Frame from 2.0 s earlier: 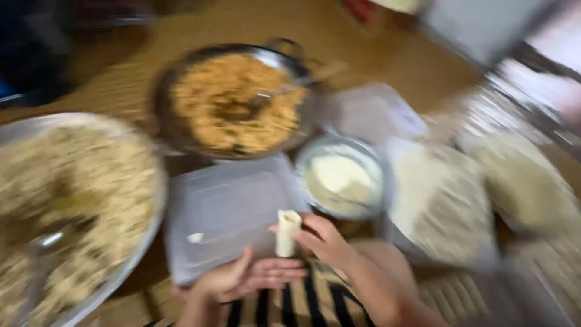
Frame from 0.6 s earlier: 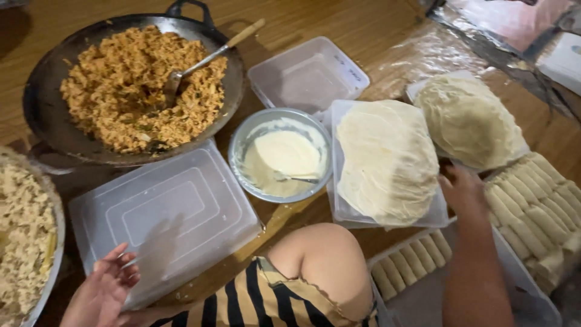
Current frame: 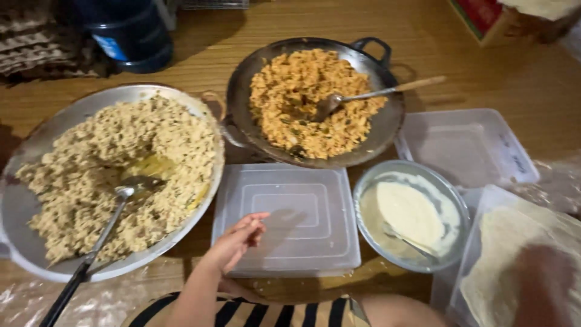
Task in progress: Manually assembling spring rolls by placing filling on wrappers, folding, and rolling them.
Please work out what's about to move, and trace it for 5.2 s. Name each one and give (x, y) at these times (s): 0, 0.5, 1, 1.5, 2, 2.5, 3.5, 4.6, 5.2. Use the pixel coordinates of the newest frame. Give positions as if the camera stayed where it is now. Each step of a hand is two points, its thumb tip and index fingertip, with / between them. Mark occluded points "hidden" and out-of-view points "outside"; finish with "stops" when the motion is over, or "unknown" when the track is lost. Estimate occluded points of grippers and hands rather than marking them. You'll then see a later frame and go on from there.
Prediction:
spring roll wrapper: (517, 250) (460, 252) (390, 254) (303, 258) (292, 261) (291, 205) (293, 223) (294, 218) (298, 236)
left hand: (256, 222)/(267, 216) (257, 218)/(267, 213) (261, 221)/(268, 219) (273, 263)/(280, 240) (261, 232)/(266, 239) (272, 233)/(275, 231) (285, 260)/(288, 257) (264, 235)/(262, 235) (275, 285)/(266, 273)

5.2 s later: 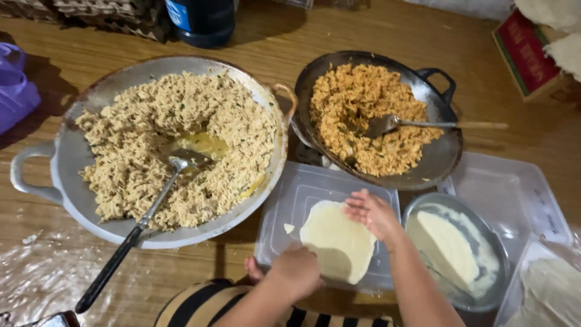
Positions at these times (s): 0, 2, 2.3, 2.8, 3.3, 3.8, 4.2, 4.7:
small metal spoon: (445, 278) (445, 278) (445, 278) (445, 278) (445, 278) (434, 259) (444, 245) (432, 252)
pinch of pale shredded filling: hidden (290, 193) (339, 238) (347, 243) (340, 240) (345, 244) stops
left hand: (319, 282)/(310, 269) (337, 277)/(335, 274) (330, 236)/(329, 232) (333, 245)/(327, 239) (333, 248)/(334, 233) (334, 241)/(329, 234) (328, 237)/(322, 235) (327, 237)/(323, 235)
right hand: (365, 191)/(354, 195) (298, 199)/(291, 192) (345, 248)/(345, 234) (358, 246)/(354, 240) (357, 242)/(348, 236) (449, 262)/(455, 263) (459, 262)/(450, 256) (450, 271)/(440, 265)

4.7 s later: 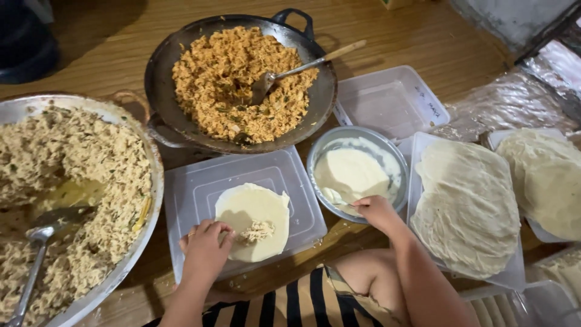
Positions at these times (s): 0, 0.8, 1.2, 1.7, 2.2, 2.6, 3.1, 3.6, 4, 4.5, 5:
spring roll wrapper: (252, 220) (252, 220) (252, 220) (245, 215) (245, 214) (246, 216) (254, 208) (247, 214) (244, 209) (244, 213) (248, 216)
small metal spoon: (341, 200) (326, 187) (344, 217) stops
left hand: (232, 236)/(230, 235) (236, 262)/(234, 257) (244, 254)/(241, 254) (232, 236)/(227, 237) (221, 253)/(219, 247) (220, 246)/(223, 236) (268, 261)/(260, 228) (231, 235)/(229, 227) (255, 245)/(251, 227) (264, 260)/(257, 232) (240, 227)/(239, 219)
right hand: (362, 210)/(355, 207) (348, 206)/(344, 200) (291, 241)/(291, 228) (265, 226)/(259, 225) (245, 246)/(235, 236) (285, 234)/(280, 220) (288, 234)/(286, 229) (263, 235)/(259, 233) (267, 216)/(258, 212) (253, 204)/(244, 199) (259, 205)/(255, 204)

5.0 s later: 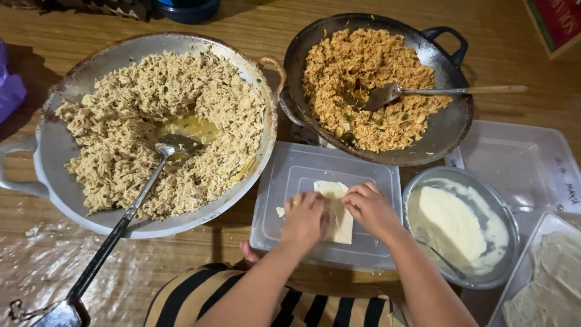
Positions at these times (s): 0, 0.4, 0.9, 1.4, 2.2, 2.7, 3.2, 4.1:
spring roll wrapper: (334, 212) (333, 210) (334, 210) (335, 208) (336, 203) (335, 196) (338, 206) (344, 208)
left hand: (329, 219)/(328, 210) (326, 208)/(324, 204) (320, 209)/(319, 203) (333, 245)/(331, 220) (328, 219)/(323, 210) (325, 205)/(330, 194) (326, 218)/(324, 206) (326, 219)/(332, 206)
right hand: (350, 206)/(346, 203) (352, 201)/(348, 197) (365, 202)/(348, 189) (343, 237)/(340, 225) (345, 222)/(342, 214) (351, 208)/(341, 199) (351, 211)/(345, 199) (347, 216)/(346, 203)

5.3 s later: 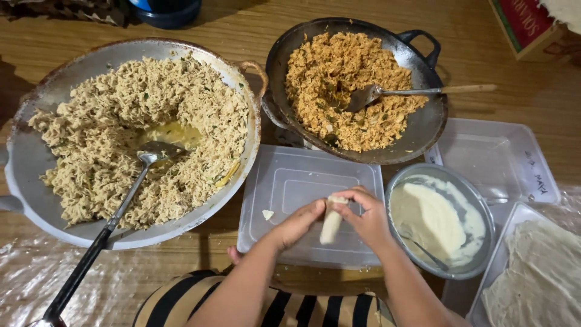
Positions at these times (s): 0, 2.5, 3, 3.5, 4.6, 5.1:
spring roll wrapper: hidden (512, 284) (494, 264) (469, 238) (315, 211) (316, 221)
left hand: (323, 201)/(339, 202) (253, 225)/(239, 208) (266, 220)/(232, 199) (297, 237)/(292, 203) (289, 252)/(288, 254) (307, 279)/(303, 258)
right hand: (333, 204)/(334, 194) (554, 286)/(566, 272) unknown

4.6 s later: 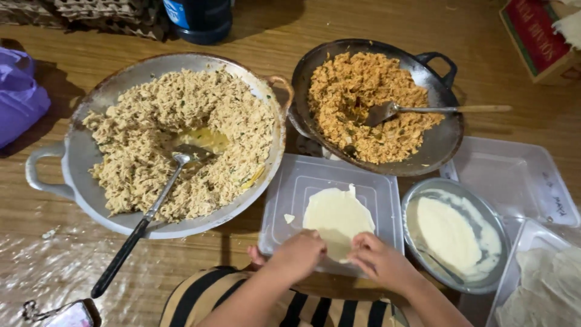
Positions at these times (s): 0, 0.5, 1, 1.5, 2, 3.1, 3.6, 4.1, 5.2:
pinch of pale shredded filling: hidden hidden (262, 150) (270, 156) (338, 234) stops
left hand: (318, 257)/(317, 259) (334, 285)/(329, 265) (333, 270)/(333, 262) (331, 275)/(323, 258) (322, 236)/(320, 224) (334, 244)/(329, 232) (335, 248)/(332, 233) (339, 245)/(336, 239) (310, 208)/(307, 209)
right hand: (357, 259)/(352, 257) (280, 164)/(274, 162) (272, 158)/(267, 150) (277, 158)/(272, 152) (337, 242)/(339, 229) (356, 247)/(355, 245) (346, 242)/(346, 239) (348, 244)/(348, 241) (354, 240)/(347, 235)

